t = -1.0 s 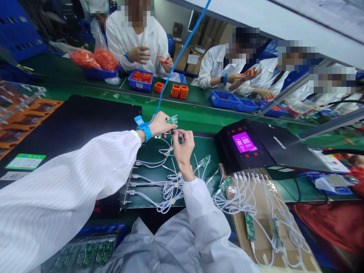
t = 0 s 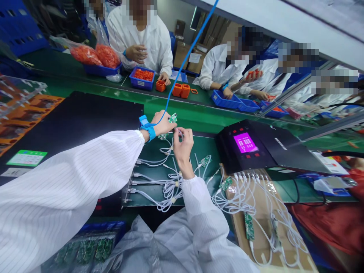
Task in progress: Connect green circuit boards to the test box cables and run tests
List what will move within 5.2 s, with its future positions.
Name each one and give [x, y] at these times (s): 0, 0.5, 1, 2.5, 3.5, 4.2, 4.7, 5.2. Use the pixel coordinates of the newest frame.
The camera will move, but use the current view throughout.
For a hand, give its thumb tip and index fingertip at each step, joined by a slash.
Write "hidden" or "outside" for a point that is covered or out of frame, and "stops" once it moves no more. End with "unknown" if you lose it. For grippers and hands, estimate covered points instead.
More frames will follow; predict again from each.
green circuit board: [172, 118] [173, 118] [172, 118] [175, 119] [173, 130] [176, 132] [176, 132] [178, 123]
green circuit board: hidden hidden hidden [179, 132] [173, 139] [174, 138] [175, 141] [183, 141]
white test cable: [173, 133] [174, 133] [173, 132] [183, 139] [183, 138] [183, 138] [183, 138] hidden
white test cable: hidden hidden hidden hidden [179, 155] [185, 156] [194, 158] [190, 153]
left hand: [175, 125]/[170, 129] [175, 125]/[170, 128] [173, 126]/[170, 128] [179, 125]/[173, 128] [176, 142]/[175, 138] [173, 147]/[174, 142] [174, 151]/[174, 146] [187, 136]/[182, 131]
right hand: [177, 129]/[175, 130] [178, 130]/[176, 131] [176, 130]/[173, 131] [183, 137]/[180, 136] [173, 165]/[177, 157] [189, 160]/[187, 159] [195, 162]/[193, 161] [194, 157]/[190, 159]

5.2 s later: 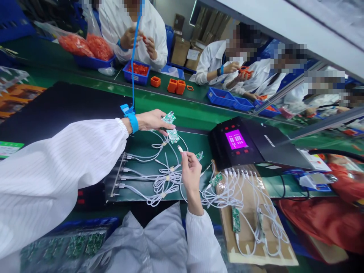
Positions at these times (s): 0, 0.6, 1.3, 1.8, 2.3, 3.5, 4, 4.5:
green circuit board: [169, 118] [171, 119] [170, 121] [170, 118] hidden [183, 132] stops
right hand: [183, 152]/[180, 155] [184, 150]/[180, 151] [183, 148]/[178, 150] [192, 160]/[190, 159] [195, 158]/[191, 155] [191, 145]/[189, 141] [191, 143]/[187, 141] [189, 142]/[186, 141]

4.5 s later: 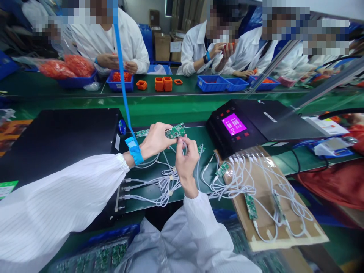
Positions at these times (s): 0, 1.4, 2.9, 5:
green circuit board: [176, 132] [177, 131] [167, 124] hidden
white test cable: hidden hidden [168, 162] [183, 165]
left hand: [177, 140]/[174, 140] [175, 138]/[173, 140] [168, 127]/[167, 132] [181, 153]/[176, 146]
right hand: [182, 140]/[178, 140] [180, 139]/[177, 137] [167, 163]/[169, 164] [187, 168]/[183, 171]

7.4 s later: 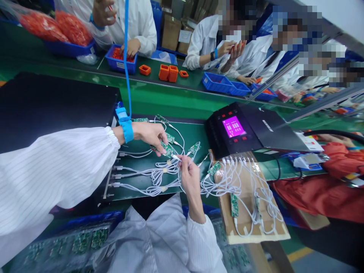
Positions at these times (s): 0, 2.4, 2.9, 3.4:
green circuit board: [169, 150] hidden hidden [152, 157]
right hand: [184, 155]/[177, 158] [146, 169]/[142, 164] [143, 170]/[141, 165] [141, 167]/[138, 159]

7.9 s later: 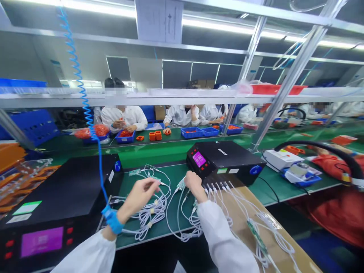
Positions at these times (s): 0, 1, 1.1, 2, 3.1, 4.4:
green circuit board: hidden [188, 173] [190, 173] hidden hidden [184, 185]
white test cable: hidden [183, 185] [185, 186] hidden hidden [179, 201]
left hand: [162, 181]/[161, 186] [182, 156]/[188, 171] [183, 156]/[190, 171] [188, 173]/[187, 182] [191, 176]/[192, 181] [185, 169]/[188, 180]

